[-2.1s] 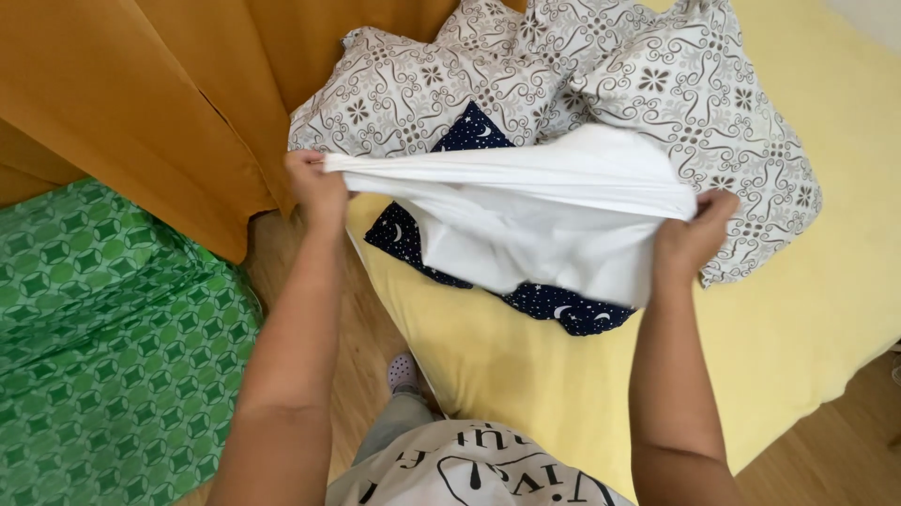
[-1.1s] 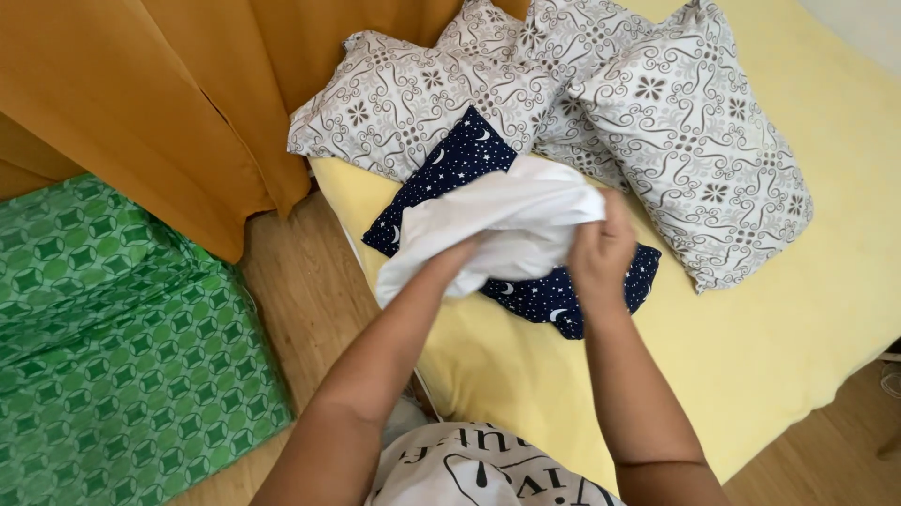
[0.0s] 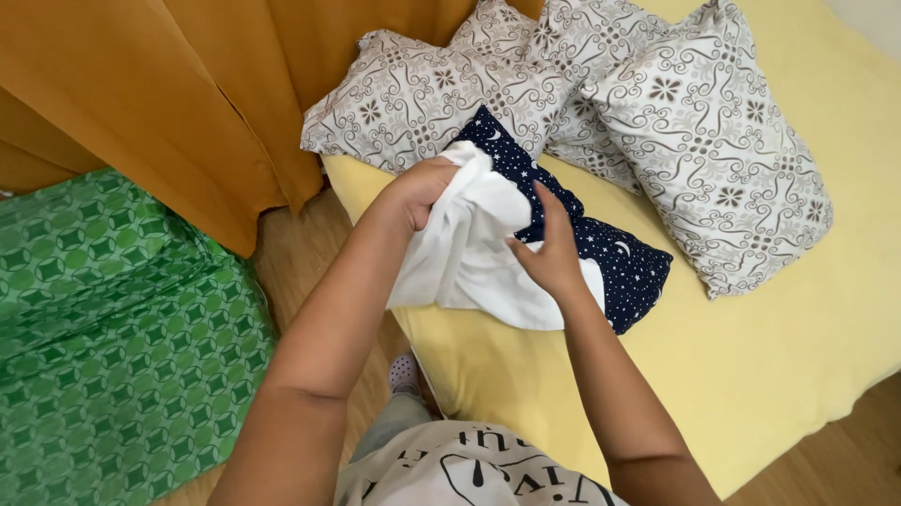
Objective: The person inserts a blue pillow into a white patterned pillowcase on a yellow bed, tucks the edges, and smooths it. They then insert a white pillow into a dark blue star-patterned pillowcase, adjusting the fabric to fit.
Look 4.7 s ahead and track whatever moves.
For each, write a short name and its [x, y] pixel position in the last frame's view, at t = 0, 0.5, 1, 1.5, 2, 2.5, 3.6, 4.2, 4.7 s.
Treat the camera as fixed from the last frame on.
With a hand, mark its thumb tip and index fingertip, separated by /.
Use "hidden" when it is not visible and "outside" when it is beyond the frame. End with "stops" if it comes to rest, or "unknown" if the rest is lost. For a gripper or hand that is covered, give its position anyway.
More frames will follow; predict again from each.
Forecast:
white pillowcase: [472, 246] [406, 206] [394, 221] [448, 285] [489, 281] [548, 276] [484, 269] [494, 256] [492, 236]
left hand: [483, 168]/[494, 170] [249, 74]/[280, 49] [272, 118]/[289, 110] [476, 244]/[481, 251] [438, 286]/[460, 272] [427, 210]/[442, 201] [439, 210]/[448, 210] [460, 205]/[472, 174] [431, 206]/[437, 166]
right hand: [507, 241]/[536, 190] [555, 268]/[554, 251] [778, 224]/[795, 242] [479, 264]/[493, 187] [577, 228]/[573, 217] [708, 280]/[697, 297] [533, 232]/[538, 208] [531, 217]/[541, 192] [572, 187]/[564, 180]

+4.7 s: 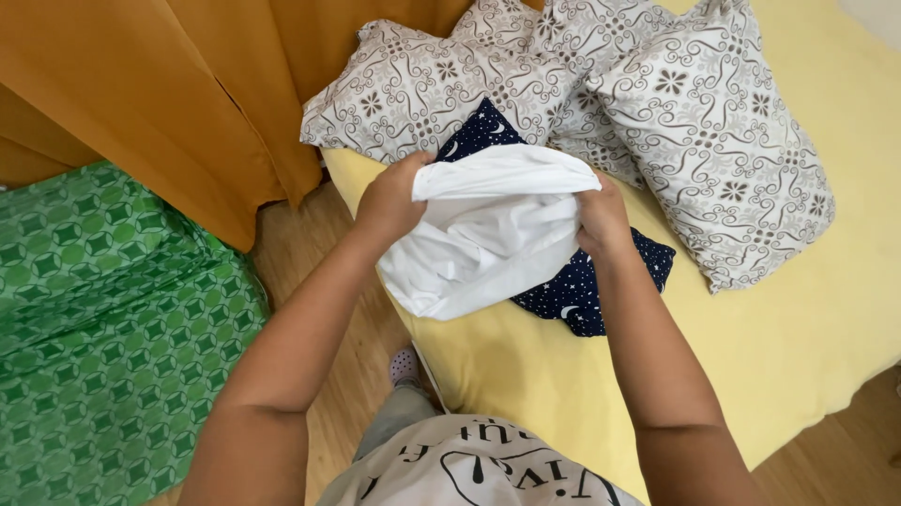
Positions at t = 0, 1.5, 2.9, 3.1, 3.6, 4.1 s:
white pillowcase: [486, 228] [496, 229] [487, 237] [481, 234] [474, 227] [388, 198]
left hand: [424, 198]/[429, 157] [442, 186]/[446, 173] [450, 240]/[453, 219] [450, 207]/[451, 197] [427, 220]/[433, 203] [338, 143]/[354, 141]
right hand: [565, 176]/[557, 170] [576, 226]/[574, 212] [547, 193]/[545, 177] [520, 240]/[521, 207] [523, 209]/[523, 183] [443, 195]/[453, 180]

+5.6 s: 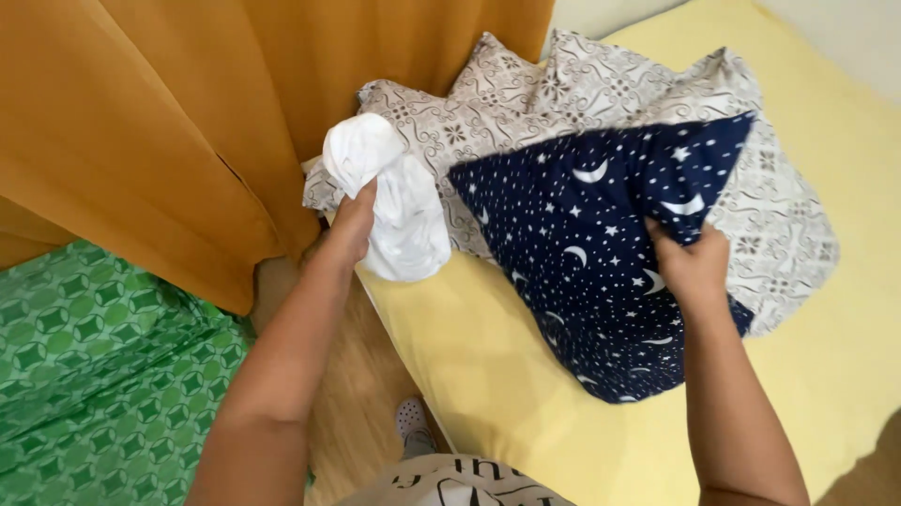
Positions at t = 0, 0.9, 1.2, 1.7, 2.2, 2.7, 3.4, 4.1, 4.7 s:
white pillowcase: [391, 197] [579, 273] [587, 300] [564, 304] [561, 306] [567, 312] [566, 304] [553, 272] [629, 232]
navy star-patterned pillow: [602, 253] [645, 440] [635, 430] [629, 441] [650, 455] [650, 455] [645, 430] [639, 388] [673, 398]
left hand: [373, 175]/[381, 172] [611, 346]/[635, 327] [647, 407]/[652, 373] [611, 358]/[616, 351] [613, 369]/[634, 354] [612, 340]/[625, 316] [635, 326]/[667, 286] [728, 300]/[745, 261] [552, 302]/[545, 274]
right hand: [651, 225]/[660, 223] [590, 409]/[618, 361] [584, 366]/[594, 335] [656, 357]/[644, 337] [653, 350]/[628, 330] [627, 426]/[653, 354] [588, 357]/[631, 317] [626, 273]/[634, 243] [720, 249]/[726, 217]

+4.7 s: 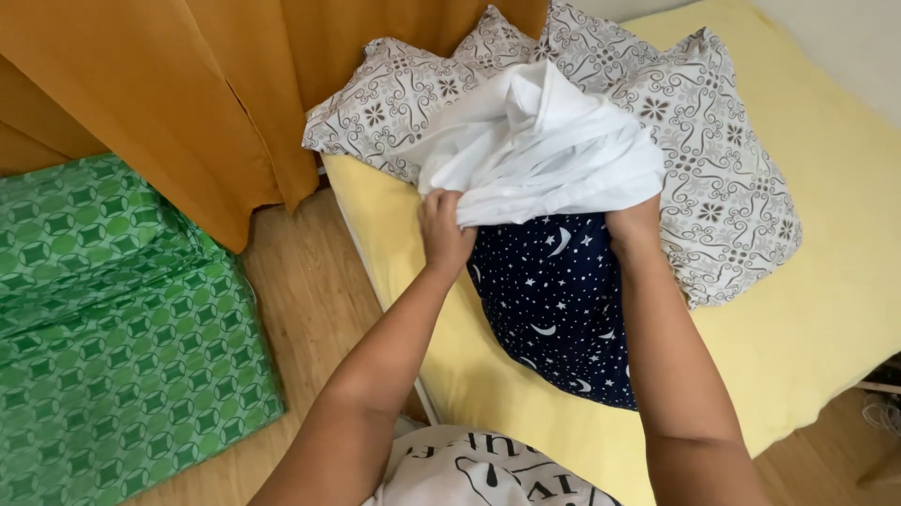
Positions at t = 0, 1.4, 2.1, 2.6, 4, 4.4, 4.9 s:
white pillowcase: [535, 155] [441, 208] [418, 214] [462, 161] [480, 198] [516, 177] [536, 190]
navy star-patterned pillow: [556, 295] [528, 317] [521, 316] [509, 298] [488, 298] [491, 285] [500, 297]
left hand: [473, 223]/[466, 196] [519, 210]/[511, 178] [502, 217]/[513, 200] [413, 216]/[392, 197] [367, 231]/[356, 229] [406, 196]/[411, 191] [454, 203]/[453, 197]
right hand: [602, 165]/[614, 141] [503, 217]/[510, 187] [479, 218]/[482, 185] [516, 164]/[521, 139] [586, 212]/[575, 193] [586, 195]/[600, 181] [496, 245]/[532, 226]

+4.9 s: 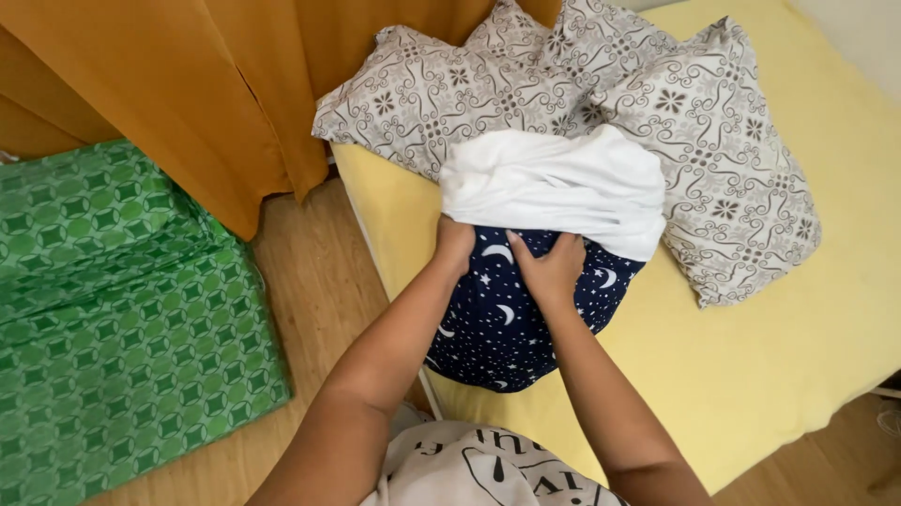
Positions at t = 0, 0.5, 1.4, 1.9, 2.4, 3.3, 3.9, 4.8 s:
white pillowcase: [556, 186] [538, 178] [589, 190] [578, 191] [558, 181] [536, 170] [520, 186] [542, 184]
navy star-patterned pillow: [514, 295] [498, 296] [499, 299] [498, 295] [503, 301] [504, 303] [492, 311] [494, 294]
left hand: [469, 196]/[468, 189] [484, 198]/[431, 170] [534, 212]/[502, 153] [535, 198]/[485, 121] [459, 213]/[417, 181] [602, 218]/[597, 170] [594, 224]/[601, 206] [471, 208]/[454, 185]
right hand: [512, 242]/[551, 224] [539, 220]/[553, 193] [557, 213]/[566, 195] [556, 213]/[563, 186] [587, 192]/[580, 174] [538, 194]/[535, 174] [540, 215]/[556, 185] [583, 197]/[601, 170]

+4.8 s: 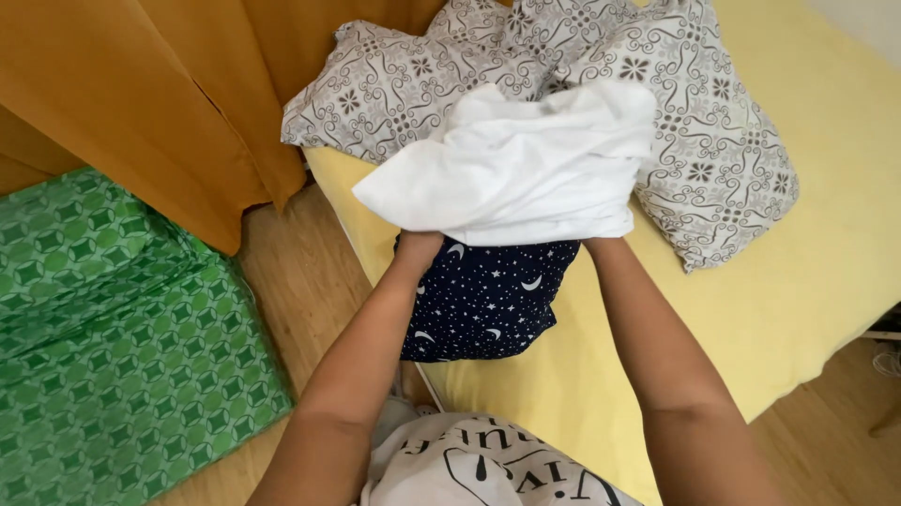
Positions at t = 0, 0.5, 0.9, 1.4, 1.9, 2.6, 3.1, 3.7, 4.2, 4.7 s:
white pillowcase: [518, 169] [467, 194] [448, 197] [477, 200] [524, 199] [542, 47] [510, 172] [502, 186] [501, 203] [492, 189]
navy star-patterned pillow: [481, 284] [469, 295] [455, 298] [453, 303] [461, 291] [529, 210] [496, 287] [492, 310] [490, 317] [472, 313]
left hand: [448, 200]/[430, 178] [409, 213]/[389, 201] [396, 211]/[386, 206] [429, 212]/[405, 198] [473, 244]/[443, 208] [540, 266]/[503, 228] [488, 306]/[489, 280] [471, 229]/[481, 211] [491, 257]/[499, 217] [485, 244]/[502, 201]
right hand: [560, 177]/[575, 148] [529, 208]/[540, 185] [518, 247]/[522, 221] [512, 309]/[512, 292] [494, 230]/[511, 210] [611, 116]/[592, 103] [539, 210]/[539, 197] [520, 243]/[535, 215] [547, 245]/[558, 254] [513, 250]/[523, 221]

